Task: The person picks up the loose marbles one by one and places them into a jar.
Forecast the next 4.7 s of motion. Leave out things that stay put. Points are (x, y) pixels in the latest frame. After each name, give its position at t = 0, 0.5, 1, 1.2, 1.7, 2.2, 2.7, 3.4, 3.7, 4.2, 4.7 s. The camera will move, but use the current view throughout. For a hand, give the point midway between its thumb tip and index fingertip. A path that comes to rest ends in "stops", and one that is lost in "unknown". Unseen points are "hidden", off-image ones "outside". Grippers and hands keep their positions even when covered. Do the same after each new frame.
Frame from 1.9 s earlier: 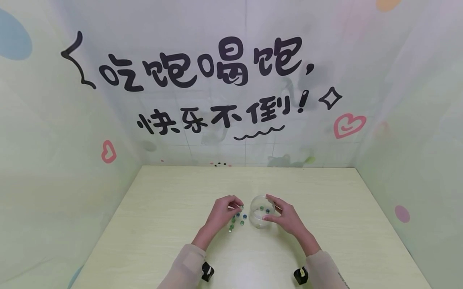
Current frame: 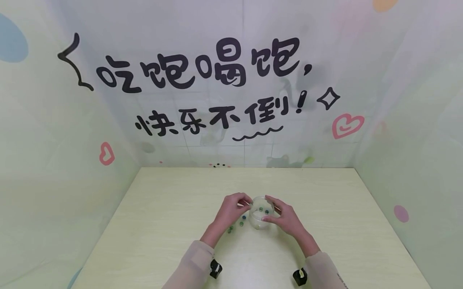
pale green glass marble: (250, 206) (252, 205) (255, 205) (255, 205) (257, 227) (257, 227) (257, 227) (257, 227) (257, 227) (257, 227) hidden
left hand: (245, 204) (247, 203) (249, 204) (249, 203) (251, 203) (250, 202) (246, 202) (235, 206) (231, 210) (226, 217) (223, 224)

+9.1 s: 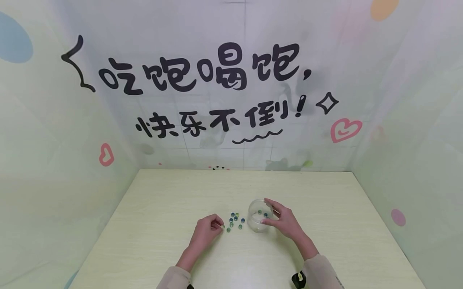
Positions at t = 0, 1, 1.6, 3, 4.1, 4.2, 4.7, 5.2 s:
yellow-green glass marble: (223, 228) (224, 224) (225, 223) (229, 219) (239, 213) (240, 213) (244, 211) (250, 210)
left hand: (216, 227) (217, 223) (218, 222) (223, 218) (233, 212) (234, 211) (238, 210) (243, 210)

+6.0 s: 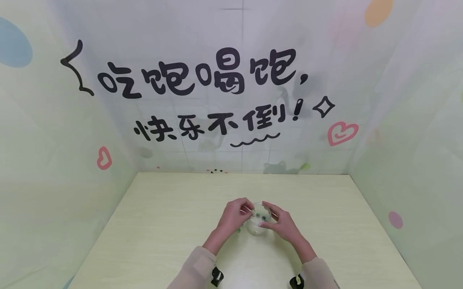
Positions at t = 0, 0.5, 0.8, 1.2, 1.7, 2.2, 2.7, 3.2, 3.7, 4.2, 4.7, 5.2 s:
left hand: (247, 211) (246, 210) (241, 210) (237, 211) (234, 213) (231, 215) (228, 219) (225, 222) (224, 225) (222, 227) stops

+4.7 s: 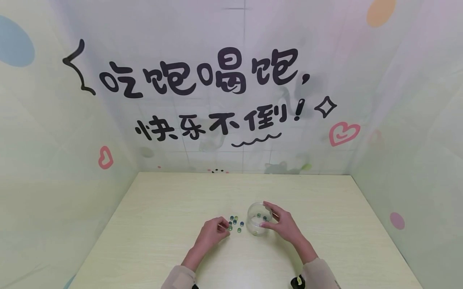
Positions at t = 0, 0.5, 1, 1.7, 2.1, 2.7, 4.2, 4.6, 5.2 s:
green glass marble: (228, 233) (228, 233) (228, 233) (227, 233) (227, 233) (227, 232) (228, 228) (229, 227) (232, 222)

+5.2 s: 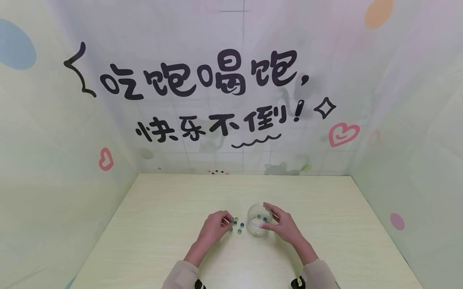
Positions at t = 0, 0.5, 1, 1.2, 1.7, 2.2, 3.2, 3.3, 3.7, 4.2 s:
green glass marble: (232, 223) (236, 220) (240, 217) (242, 216) (246, 214) (251, 213) (258, 212) (258, 212) hidden hidden
left hand: (226, 224) (230, 220) (234, 217) (235, 215) (241, 213) (245, 212) (252, 212) (252, 211) (248, 209) (239, 205)

